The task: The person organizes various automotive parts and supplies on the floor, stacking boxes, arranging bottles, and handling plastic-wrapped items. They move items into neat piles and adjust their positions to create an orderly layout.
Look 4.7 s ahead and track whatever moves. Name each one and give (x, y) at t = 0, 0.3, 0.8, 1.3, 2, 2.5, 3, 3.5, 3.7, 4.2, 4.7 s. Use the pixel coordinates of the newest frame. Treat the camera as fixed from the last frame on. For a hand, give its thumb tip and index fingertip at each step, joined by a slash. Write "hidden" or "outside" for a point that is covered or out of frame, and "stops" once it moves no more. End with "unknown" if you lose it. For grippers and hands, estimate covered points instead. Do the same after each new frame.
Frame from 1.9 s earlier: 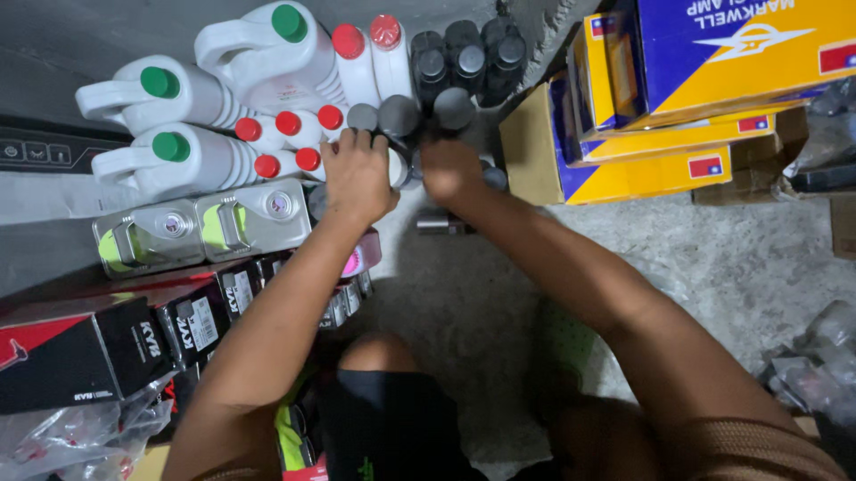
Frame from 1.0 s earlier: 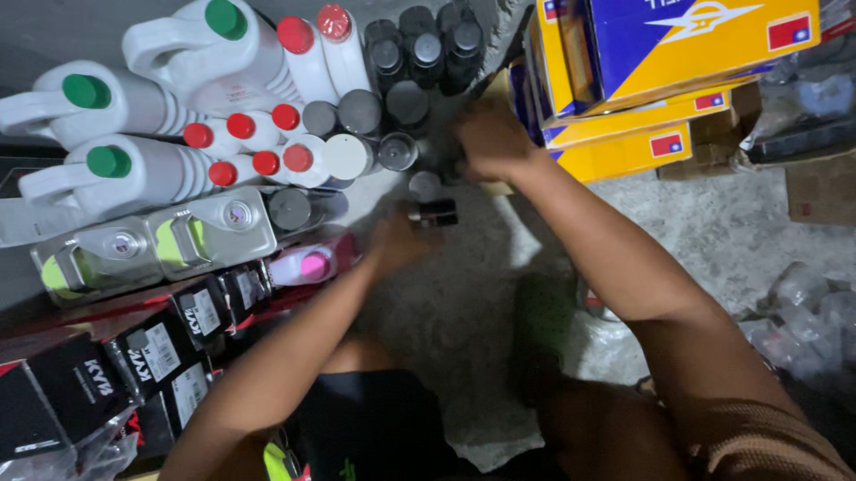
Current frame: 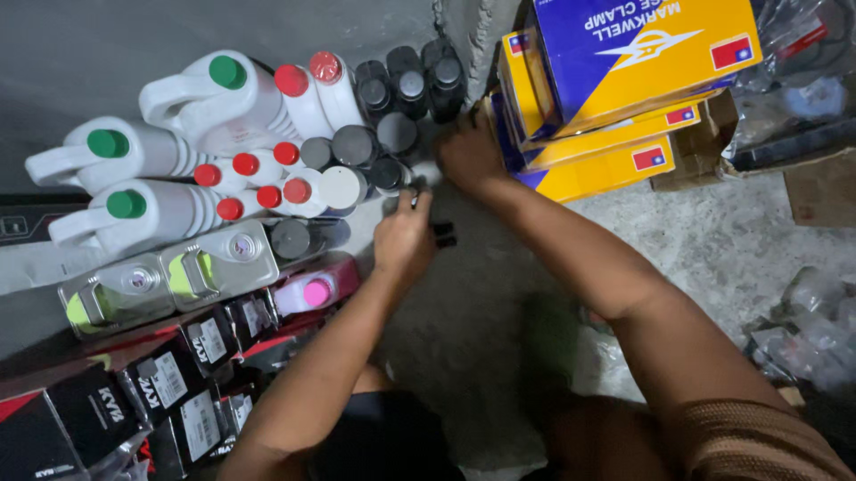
stack of blue and yellow hose clamp boxes: (615, 77) (615, 77) (615, 77) (615, 77) (615, 77) (615, 77) (601, 79) (589, 86) (602, 98) (640, 115) (665, 121)
dark spray can with translucent cap: (417, 190) (419, 184) (423, 158) (426, 159) stops
brown cardboard sheet: (472, 152) (472, 152) (472, 152) (472, 152) (472, 152) (499, 159) (490, 149) (491, 129) (504, 119) (509, 127) hidden
left hand: (422, 228)/(426, 191) (417, 219)/(423, 186) (426, 183)/(430, 152) (429, 175)/(428, 145) (476, 194)/(481, 191) (527, 204)/(490, 148) (489, 198)/(478, 136) (495, 183)/(502, 180) (503, 188)/(509, 180) (525, 185)/(525, 144) (530, 181)/(506, 121)
right hand: (442, 153)/(444, 146) (440, 140)/(441, 136) (437, 137)/(435, 122) (454, 248)/(451, 233) (509, 240)/(520, 242) (568, 203)/(605, 193) (728, 81)/(670, 77) (683, 121)/(641, 113) (673, 172)/(650, 163) (673, 207)/(646, 177) (658, 216)/(643, 185)

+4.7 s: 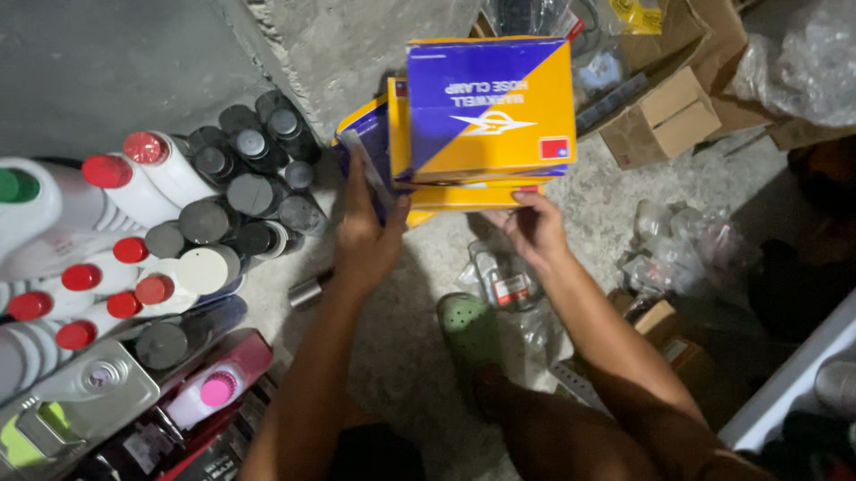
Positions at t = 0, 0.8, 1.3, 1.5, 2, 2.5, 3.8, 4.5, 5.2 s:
stack of blue and yellow hose clamp boxes: (481, 127) (521, 103) (423, 140) (424, 158) (495, 71) stops
small black can with silver cap: (310, 290) (310, 290) (310, 290) (310, 290) (310, 290) (332, 302) (270, 283) (256, 290) hidden
bagged black gasket with red label: (506, 278) (506, 278) (506, 278) (506, 278) (506, 278) (506, 278) (506, 278) (507, 277) (516, 256)
left hand: (400, 202)/(358, 154) (387, 196)/(387, 166) (419, 230)/(342, 157) (415, 215)/(337, 142) (378, 267)/(371, 255) (343, 306)/(342, 287) (287, 286)/(251, 308) (268, 307)/(208, 311) (571, 211)/(530, 199)
right hand: (519, 196)/(500, 173) (553, 171)/(528, 140) (518, 125)/(511, 102) (512, 129)/(515, 126) (454, 231)/(491, 190) (400, 296)/(392, 273) (447, 231)/(444, 228) (500, 270)/(509, 230) (513, 240)/(529, 233)

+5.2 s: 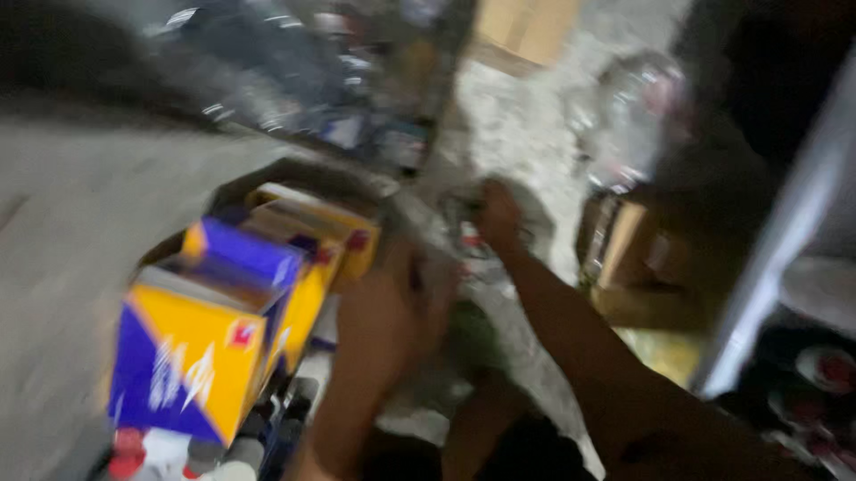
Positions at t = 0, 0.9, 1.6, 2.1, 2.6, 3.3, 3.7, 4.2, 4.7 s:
bagged black gasket with red label: (475, 238) (542, 170) (471, 169) (465, 165) stops
clear plastic bag with red label: hidden hidden (604, 147) (532, 142) (501, 174) (500, 167) (579, 29) outside (568, 14)
clear plastic bag with red label: hidden hidden (730, 176) (730, 176) (730, 176) (730, 176) (730, 176) (725, 121) (707, 212)
left hand: (446, 283)/(411, 282) (584, 147)/(575, 140) (515, 132)/(503, 106) (545, 84)/(553, 95) (481, 153)/(505, 141) (498, 143)/(499, 136) (535, 18)/(532, 5) (503, 13)/(502, 0) (534, 13)/(531, 1)
right hand: (471, 207)/(482, 187) (549, 134)/(555, 126) (608, 157)/(622, 178) (544, 167)/(529, 153) (534, 185)/(536, 169) (535, 190)/(527, 188) (531, 169)/(538, 163) (567, 95)/(582, 67) (670, 152)/(713, 131)

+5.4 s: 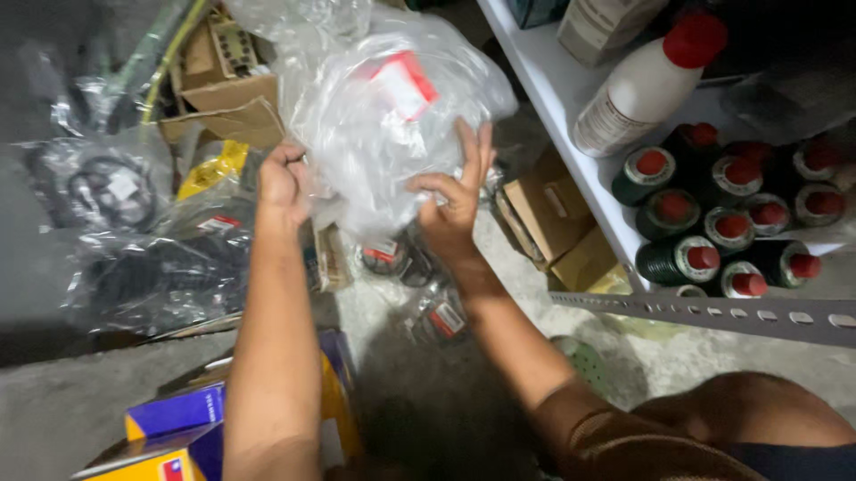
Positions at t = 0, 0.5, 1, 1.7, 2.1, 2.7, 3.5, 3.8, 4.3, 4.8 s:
clear plastic bag with red label: (368, 114) (377, 105) (369, 110) (350, 114) (403, 137) (364, 96) (368, 115) (349, 114) (367, 132) (417, 185)
clear plastic bag with red label: (408, 120) (448, 129) (434, 135) (452, 135) (431, 145) (314, 101) (310, 167) (308, 164) (352, 175) (429, 234)
left hand: (301, 141)/(316, 127) (303, 112)/(319, 82) (315, 125)/(309, 92) (298, 114)/(316, 100) (363, 161)/(342, 135) (278, 103)/(288, 84) (312, 105)/(254, 45) (293, 133)/(251, 61) (289, 93)/(275, 61) (334, 135)/(339, 140)
right hand: (437, 194)/(421, 193) (474, 190)/(455, 190) (461, 165)/(481, 127) (483, 151)/(480, 127) (452, 141)/(465, 121) (406, 87)/(388, 59) (439, 53)/(361, 81) (391, 84)/(369, 45) (386, 77)/(374, 51) (441, 123)/(431, 118)

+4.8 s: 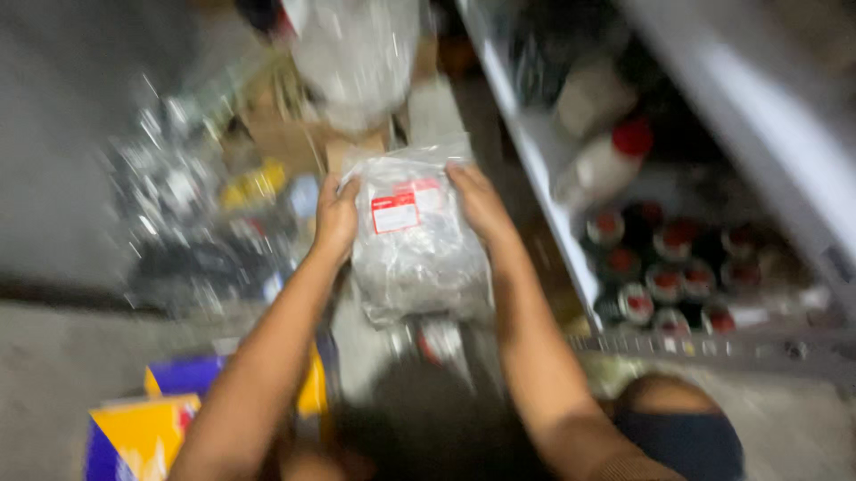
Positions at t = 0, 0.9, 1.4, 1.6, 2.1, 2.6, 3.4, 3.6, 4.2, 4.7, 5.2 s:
clear plastic bag with red label: (421, 220) (407, 288) (411, 258) (409, 227) (414, 226) (368, 200) (429, 226) (418, 235) (376, 208) (377, 202) (400, 279)
clear plastic bag with red label: (415, 240) (412, 297) (415, 269) (413, 246) (416, 246) (444, 260) (435, 260) (433, 264) (419, 255) (408, 240) (414, 286)
left hand: (359, 170)/(362, 174) (374, 233)/(387, 238) (401, 224)/(393, 217) (384, 191)/(388, 178) (363, 167)/(376, 158) (321, 158)/(352, 155) (409, 213)/(409, 204) (404, 194)/(414, 203) (334, 140)/(330, 136) (358, 209)/(365, 201) (395, 238)/(405, 247)
right hand: (449, 173)/(441, 168) (449, 250)/(443, 258) (461, 230)/(457, 221) (474, 207)/(467, 201) (467, 212)/(468, 202) (484, 228)/(455, 213) (479, 219)/(456, 206) (479, 221)/(460, 206) (459, 222)/(454, 207) (473, 212)/(468, 204) (436, 222)/(436, 206)

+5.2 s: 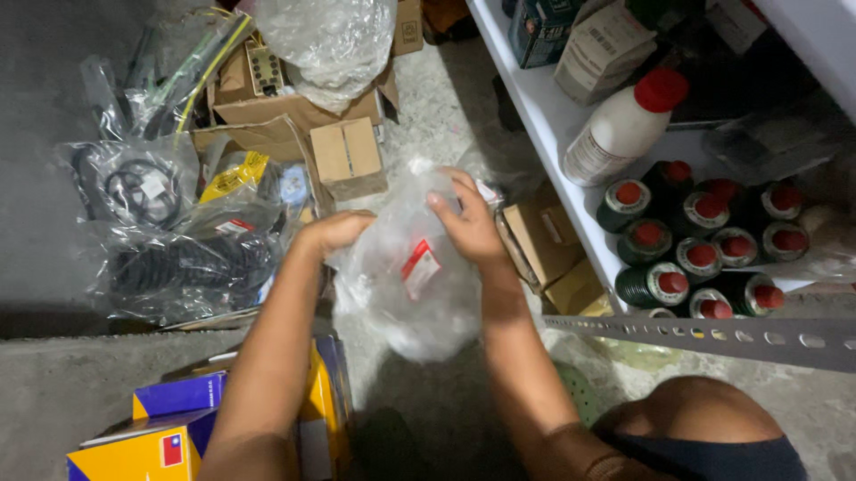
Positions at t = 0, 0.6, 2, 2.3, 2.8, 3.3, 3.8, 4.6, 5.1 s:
clear plastic bag with red label: (401, 267) (425, 246) (374, 173) (381, 170) (297, 139) (324, 162) (298, 143) (443, 208) (435, 228)
clear plastic bag with red label: (417, 274) (435, 253) (391, 191) (403, 193) (337, 162) (341, 185) (331, 165) (459, 212) (448, 228)
bagged black rings with red label: (487, 195) (487, 195) (487, 195) (487, 195) (487, 195) (487, 195) (460, 217) (442, 400) (446, 387)
left hand: (392, 224)/(404, 232) (403, 223)/(399, 217) (350, 167)/(345, 141) (363, 195)/(368, 164) (301, 163)/(286, 152) (324, 188)/(293, 184) (298, 177)/(277, 167) (443, 207)/(435, 193) (424, 235)/(402, 221)
right hand: (435, 203)/(434, 185) (468, 190)/(471, 195) (439, 208)/(450, 180) (458, 196)/(460, 163) (425, 258)/(428, 253) (427, 218)/(469, 187) (442, 246)/(439, 207) (444, 422)/(429, 418) (412, 282)/(418, 264)

